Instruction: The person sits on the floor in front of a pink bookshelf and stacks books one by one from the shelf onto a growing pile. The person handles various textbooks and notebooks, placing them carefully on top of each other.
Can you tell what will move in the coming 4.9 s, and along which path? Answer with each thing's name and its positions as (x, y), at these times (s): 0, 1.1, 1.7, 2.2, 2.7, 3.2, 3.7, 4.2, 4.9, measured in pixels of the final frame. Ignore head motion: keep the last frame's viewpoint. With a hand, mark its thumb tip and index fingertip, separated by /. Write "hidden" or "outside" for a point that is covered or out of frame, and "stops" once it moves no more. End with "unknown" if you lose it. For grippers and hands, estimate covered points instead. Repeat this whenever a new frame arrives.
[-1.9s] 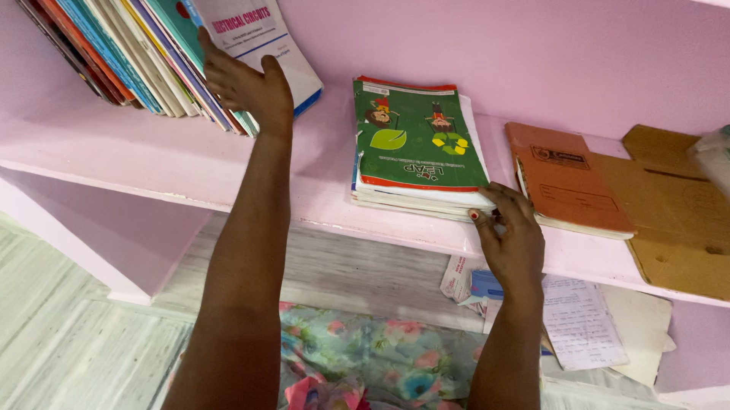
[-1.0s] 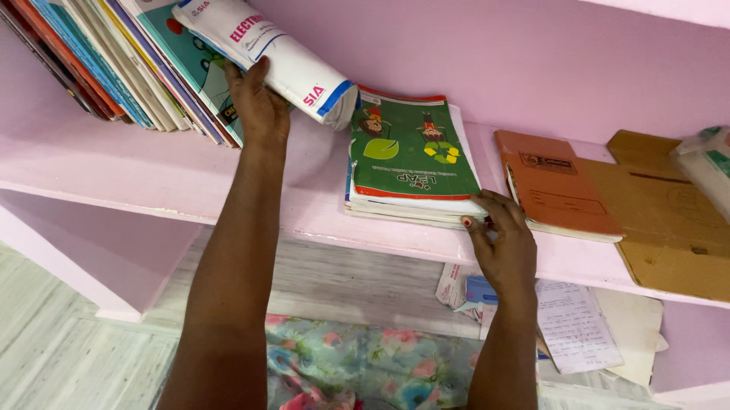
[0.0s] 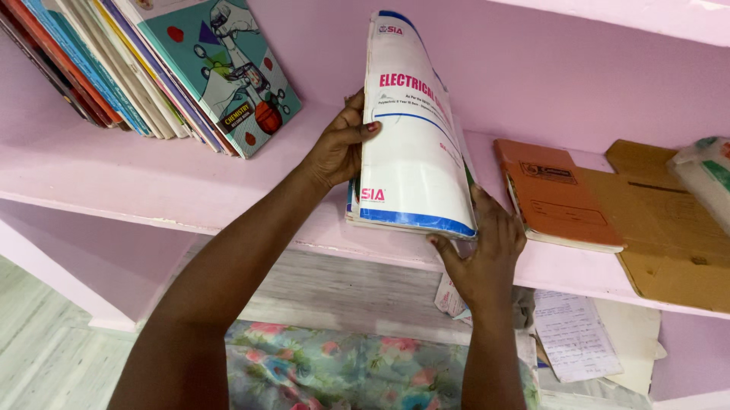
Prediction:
white Electrical Circuits book: (413, 128) (414, 155) (417, 159) (415, 159) (415, 156) (415, 156) (415, 156) (415, 156) hidden
teal chemistry record book: (224, 66) (224, 66) (224, 66) (224, 66) (224, 66) (229, 59) (238, 64) (389, 109) (409, 153)
left hand: (381, 126)/(383, 82) (370, 137)/(349, 98) (373, 133)/(360, 113) (394, 156)/(381, 123) (269, 71)/(193, 58) (248, 76)/(178, 63) (243, 79)/(195, 60) (334, 97)/(317, 66) (352, 105)/(365, 109)
right hand: (430, 236)/(479, 189) (471, 214)/(480, 198) (474, 219)/(475, 211) (468, 219)/(467, 203) (466, 217)/(476, 198) (468, 218)/(477, 198) (468, 217)/(478, 197) (475, 216)/(501, 189) (465, 221)/(479, 204)

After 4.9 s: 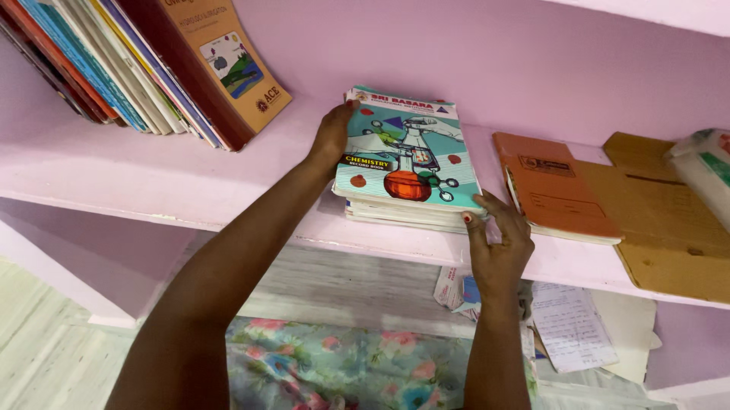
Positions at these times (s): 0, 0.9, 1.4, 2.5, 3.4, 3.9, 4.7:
orange and maroon ACE civil engineering book: (214, 55) (214, 55) (214, 55) (243, 48) (416, 137) (419, 140) (423, 143)
left hand: (349, 100)/(362, 105) (367, 134)/(366, 107) (270, 75)/(207, 43) (258, 72)/(222, 46) (361, 117)/(372, 99) (366, 123)/(358, 103) (367, 123)/(359, 102)
right hand: (463, 215)/(478, 199) (476, 209)/(482, 195) (473, 208)/(486, 190) (473, 211)/(483, 188) (487, 211)/(503, 187) (481, 210)/(490, 190) (497, 207)/(504, 190)

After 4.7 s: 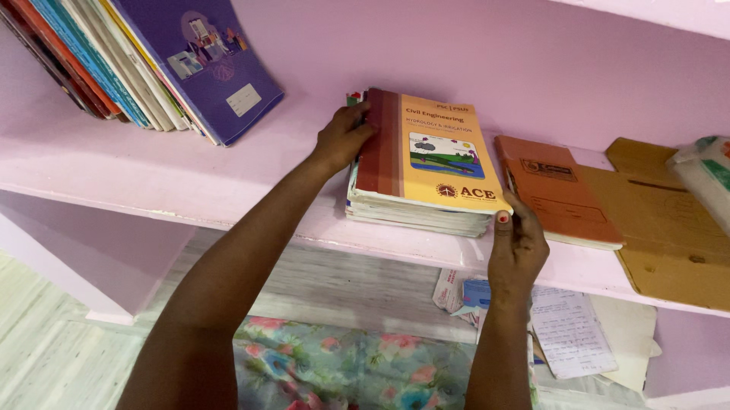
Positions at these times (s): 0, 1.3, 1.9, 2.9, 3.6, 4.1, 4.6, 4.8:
left hand: (372, 125)/(364, 103) (381, 199)/(409, 178) (374, 118)/(369, 108) (368, 128)/(372, 114) (366, 191)/(360, 160) (363, 185)/(359, 166) (377, 202)/(344, 156) (378, 199)/(347, 150)
right hand: (501, 211)/(509, 195) (487, 214)/(499, 195) (491, 209)/(501, 193) (488, 208)/(498, 192) (493, 205)/(500, 190) (492, 204)/(502, 187) (490, 206)/(503, 180) (488, 205)/(500, 182)

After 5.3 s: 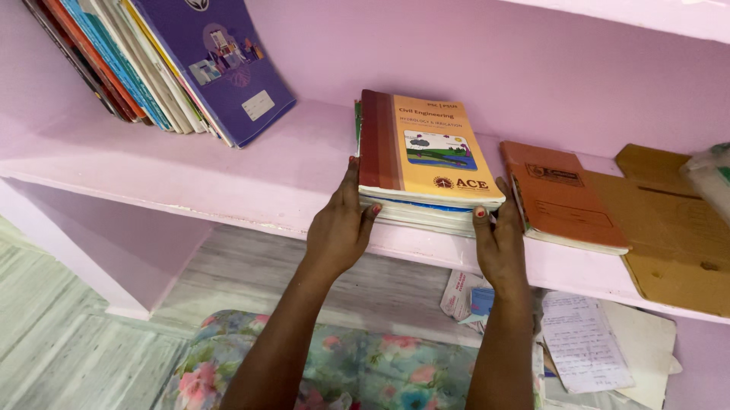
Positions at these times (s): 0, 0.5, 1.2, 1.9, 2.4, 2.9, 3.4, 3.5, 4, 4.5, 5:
purple notebook: (220, 57) (220, 57) (220, 57) (220, 57) (220, 57) (220, 57) (220, 57) (220, 57) (240, 55) (259, 45) (405, 123)
left hand: (378, 202)/(350, 157) (364, 193)/(350, 157) (353, 187)/(347, 152) (355, 187)/(350, 155) (363, 192)/(352, 153) (353, 211)/(330, 153) (253, 113)/(205, 89) (228, 87)/(162, 62) (229, 91)/(193, 46) (261, 90)/(248, 68) (348, 127)/(344, 103)
right hand: (477, 203)/(501, 178) (473, 207)/(493, 186) (500, 211)/(516, 187) (489, 211)/(495, 194) (491, 210)/(497, 195) (496, 211)/(501, 194) (495, 210)/(500, 196) (495, 209)/(501, 195) (491, 210)/(500, 194) stops

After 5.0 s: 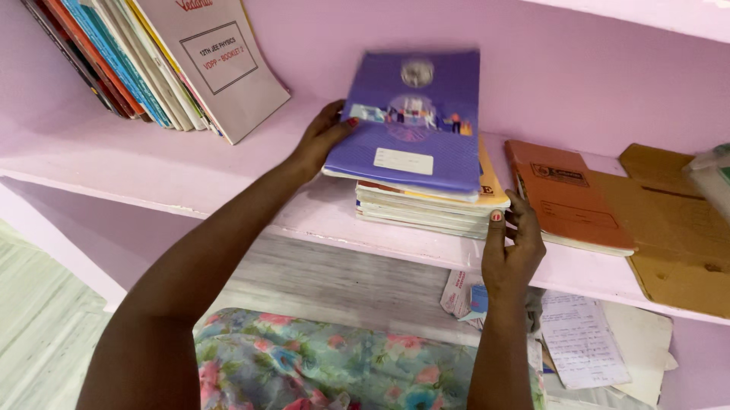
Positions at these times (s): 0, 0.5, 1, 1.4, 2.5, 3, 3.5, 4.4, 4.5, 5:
purple notebook: (411, 118) (428, 134) (429, 134) (430, 136) (427, 130) (427, 130) (427, 130) (427, 130) (427, 130) hidden
pale pink Vedantu physics booklet bundle: (218, 55) (218, 55) (218, 55) (218, 55) (230, 52) (249, 56) (374, 88) (433, 136) stops
left hand: (352, 122)/(348, 97) (354, 147)/(392, 125) (383, 184)/(401, 166) (389, 186)/(403, 164) (238, 88)/(187, 79) (263, 81)/(217, 55) (315, 97)/(330, 92) (367, 133)/(361, 104) (367, 134)/(370, 105) (364, 175)/(393, 141)

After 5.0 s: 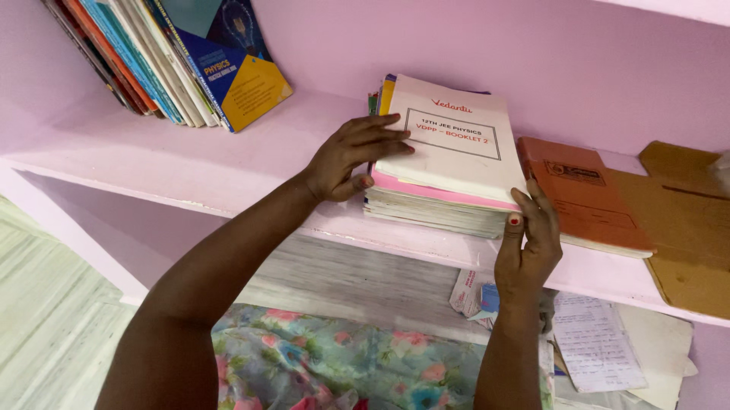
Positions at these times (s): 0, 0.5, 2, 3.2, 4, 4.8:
left hand: (373, 175)/(403, 141) (388, 178)/(401, 158) (460, 205)/(469, 171) (367, 166)/(370, 140) (380, 171)/(366, 136) (345, 161)/(312, 128)
right hand: (511, 211)/(515, 193) (518, 202)/(520, 188) (509, 206)/(530, 181) (503, 207)/(525, 172) (492, 212)/(525, 168) (530, 210)/(541, 171)

